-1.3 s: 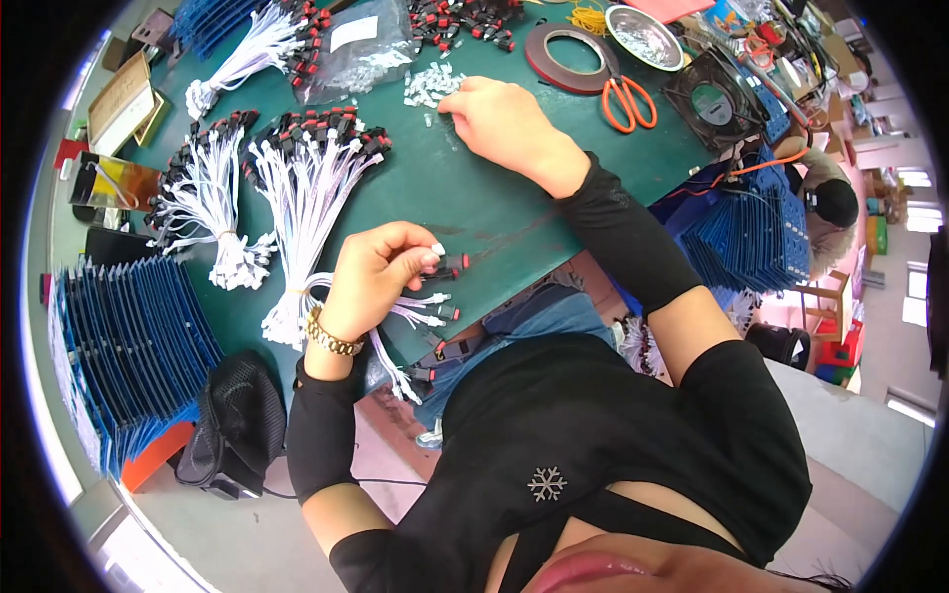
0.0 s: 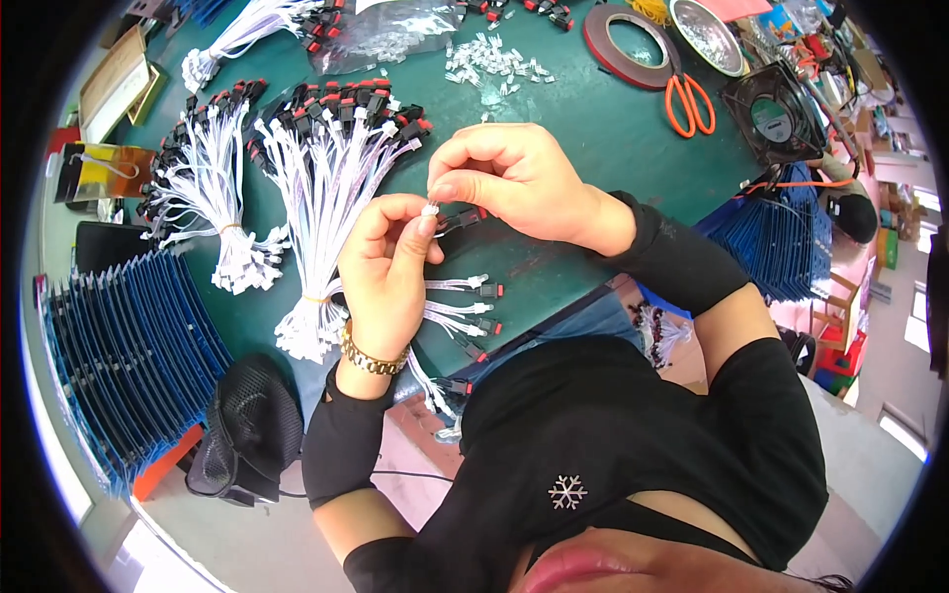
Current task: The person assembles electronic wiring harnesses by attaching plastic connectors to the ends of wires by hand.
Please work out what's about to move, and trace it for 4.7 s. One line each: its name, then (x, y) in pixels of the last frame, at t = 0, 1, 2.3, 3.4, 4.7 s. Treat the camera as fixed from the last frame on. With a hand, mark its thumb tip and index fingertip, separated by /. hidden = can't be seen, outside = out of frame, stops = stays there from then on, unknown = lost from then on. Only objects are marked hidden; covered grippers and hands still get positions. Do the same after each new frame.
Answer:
white wire harness with black and red switch: (443, 221) (450, 232) (455, 232) (455, 218) (433, 248)
left hand: (430, 218)/(429, 210) (432, 223)/(434, 213) (441, 231)/(441, 218) (446, 217)/(442, 211) (416, 225)/(424, 233)
right hand: (439, 186)/(434, 187) (442, 207)/(443, 197) (458, 204)/(445, 205) (463, 184)/(452, 188) (442, 213)/(439, 209)

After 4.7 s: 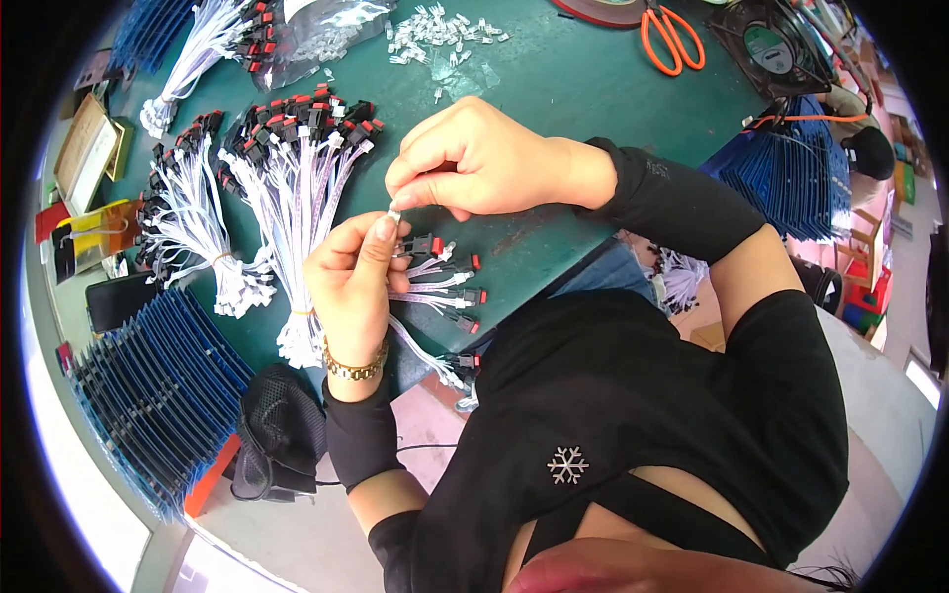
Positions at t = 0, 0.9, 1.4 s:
small clear plastic connector: (393, 206) (408, 219) (409, 214)
left hand: (386, 219)/(399, 222) (401, 228)/(413, 231) (401, 222)/(418, 227)
right hand: (406, 205)/(404, 200) (420, 205)/(408, 206) (426, 200)/(412, 202)

